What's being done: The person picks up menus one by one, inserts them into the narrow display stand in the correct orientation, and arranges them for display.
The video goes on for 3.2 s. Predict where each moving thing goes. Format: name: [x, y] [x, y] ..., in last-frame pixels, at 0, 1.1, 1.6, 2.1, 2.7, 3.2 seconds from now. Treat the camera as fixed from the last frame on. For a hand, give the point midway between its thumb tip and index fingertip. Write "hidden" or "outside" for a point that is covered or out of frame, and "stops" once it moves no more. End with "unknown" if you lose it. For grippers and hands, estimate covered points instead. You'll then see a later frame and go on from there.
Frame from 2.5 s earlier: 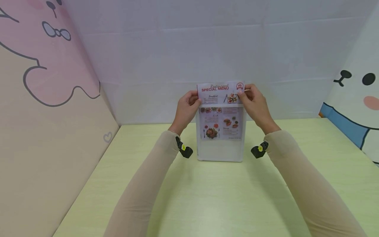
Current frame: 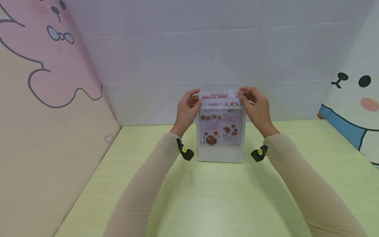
printed special menu sheet: [221, 119] [220, 124] [220, 126] stops
right hand: [239, 93] [238, 97] [239, 99] stops

